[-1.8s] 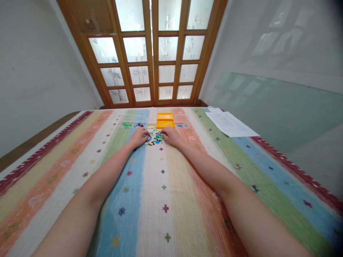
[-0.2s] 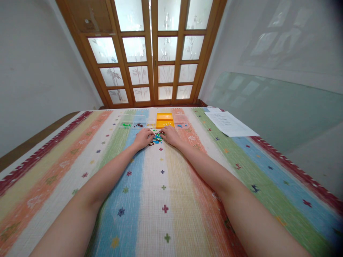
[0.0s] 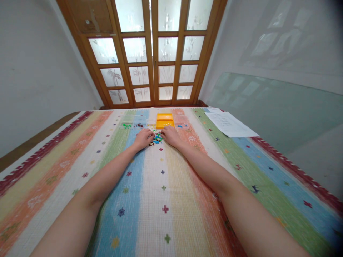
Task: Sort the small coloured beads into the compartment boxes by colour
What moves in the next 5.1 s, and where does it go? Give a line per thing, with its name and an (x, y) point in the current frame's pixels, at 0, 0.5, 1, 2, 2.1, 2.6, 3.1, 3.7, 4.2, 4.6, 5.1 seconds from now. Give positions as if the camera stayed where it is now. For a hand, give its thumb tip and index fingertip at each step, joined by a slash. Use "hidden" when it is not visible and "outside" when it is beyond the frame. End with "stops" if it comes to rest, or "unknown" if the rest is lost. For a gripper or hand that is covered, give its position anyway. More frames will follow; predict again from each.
small green bead: hidden (158, 131) (155, 131) hidden hidden (128, 125) (128, 126) hidden hidden hidden hidden
left hand: (154, 136)/(155, 138) (156, 134)/(157, 134) (154, 134)/(154, 134) (138, 128)/(138, 126) (136, 128)/(138, 125) (128, 127)/(127, 121) (127, 128)/(127, 122) (131, 130)/(134, 127) (141, 132)/(143, 132) (152, 140)/(151, 136) (161, 145)/(162, 135)
right hand: (161, 135)/(161, 136) (159, 132)/(159, 133) (157, 133)/(157, 134) (155, 139)/(155, 140) (155, 139)/(155, 140) (152, 143)/(149, 144) (152, 143)/(150, 144) (152, 143)/(149, 144) (165, 127)/(163, 129) (183, 121)/(182, 125) (181, 123)/(180, 124)

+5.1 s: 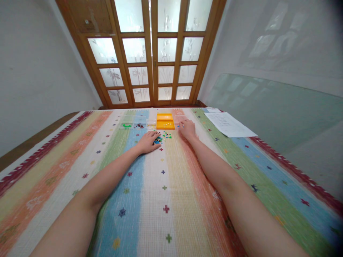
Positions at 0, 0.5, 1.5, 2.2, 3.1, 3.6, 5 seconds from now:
left hand: (161, 145)/(162, 136) (158, 142)/(159, 133) (154, 135)/(154, 133) (139, 133)/(145, 130) (147, 134)/(150, 135) (145, 134)/(150, 134) (151, 137)/(156, 136)
right hand: (181, 123)/(180, 125) (169, 132)/(167, 134) (159, 138)/(155, 136) (158, 136)/(155, 134) (158, 137)/(156, 136) (155, 139)/(153, 139) (157, 134)/(158, 137)

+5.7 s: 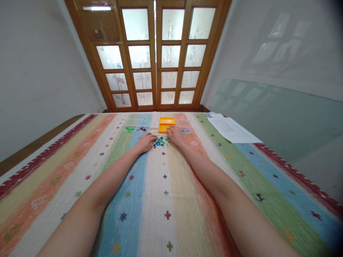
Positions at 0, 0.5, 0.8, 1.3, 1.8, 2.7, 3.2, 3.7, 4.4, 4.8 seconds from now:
left hand: (155, 141)/(159, 140) (155, 141)/(160, 138) (154, 142)/(160, 140) (153, 139)/(158, 136) (139, 132)/(145, 128) (132, 132)/(133, 127) (146, 137)/(149, 132) (157, 141)/(160, 138) (156, 139)/(159, 137) (149, 133)/(153, 131)
right hand: (168, 130)/(166, 130) (166, 135)/(165, 135) (164, 136)/(164, 138) (164, 138)/(164, 140) (167, 137)/(167, 140) (171, 133)/(170, 136) (183, 128)/(182, 130) (174, 130)/(173, 131) (170, 132)/(169, 134) (168, 136)/(166, 136)

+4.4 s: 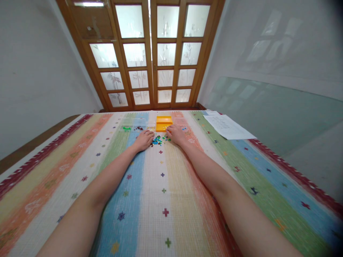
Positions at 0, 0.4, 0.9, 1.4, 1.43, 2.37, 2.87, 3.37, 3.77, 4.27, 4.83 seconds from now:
left hand: (153, 138)/(156, 136) (146, 132)/(150, 130) (142, 129)/(147, 129) (141, 128)/(145, 129) (141, 128)/(145, 129) (122, 126)/(127, 124) (122, 126)/(126, 124) (122, 126)/(127, 125) (127, 127)/(130, 126) (128, 127)/(130, 127) (130, 128)/(131, 126)
right hand: (167, 131)/(166, 133) (165, 134)/(163, 135) (169, 136)/(167, 137) (167, 137)/(166, 138) (167, 137)/(166, 137) (168, 136)/(167, 137) (152, 138)/(151, 138) (150, 136)/(150, 139) (157, 129)/(155, 129) (165, 128)/(163, 130) (163, 130)/(162, 130)

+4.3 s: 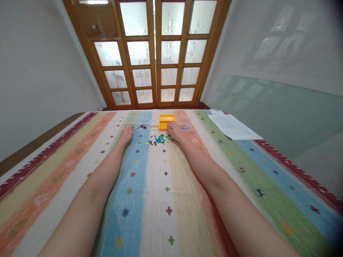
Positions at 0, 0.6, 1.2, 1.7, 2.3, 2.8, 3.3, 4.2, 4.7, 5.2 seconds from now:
left hand: (131, 125)/(134, 125) (134, 126)/(134, 125) (153, 138)/(153, 140) (154, 136)/(155, 139) (154, 139)/(157, 139) (144, 130)/(148, 129) (142, 132)/(145, 129) (149, 137)/(151, 137) (153, 143)/(154, 143) (152, 141)/(152, 141)
right hand: (168, 126)/(166, 129) (167, 129)/(165, 128) (160, 132)/(158, 132) (160, 132)/(158, 133) (160, 132)/(158, 133) (159, 133)/(158, 134) (151, 140)/(149, 140) (167, 126)/(165, 126) (165, 128)/(164, 129) (159, 132)/(158, 132)

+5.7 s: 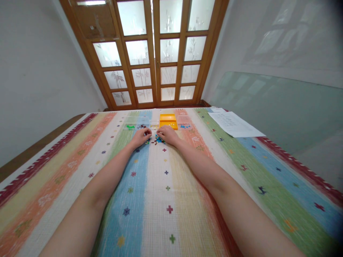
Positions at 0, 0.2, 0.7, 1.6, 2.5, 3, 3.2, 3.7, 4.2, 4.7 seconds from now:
small dark bead: hidden hidden hidden hidden (152, 138) (144, 128) (142, 128) (143, 127) hidden hidden
left hand: (151, 135)/(151, 135) (152, 136)/(152, 135) (152, 136)/(153, 136) (152, 139)/(153, 140) (153, 140)/(153, 140) (144, 130)/(145, 130) (142, 129)/(143, 126) (141, 129)/(141, 123) (150, 140)/(148, 141) (149, 134)/(147, 135)
right hand: (157, 134)/(157, 134) (156, 134)/(155, 134) (160, 131)/(160, 132) (157, 134)/(158, 136) (167, 126)/(165, 125) (164, 128)/(162, 128) (162, 129)/(161, 129) (154, 137)/(152, 138) (156, 135)/(155, 136) (156, 135)/(155, 137)

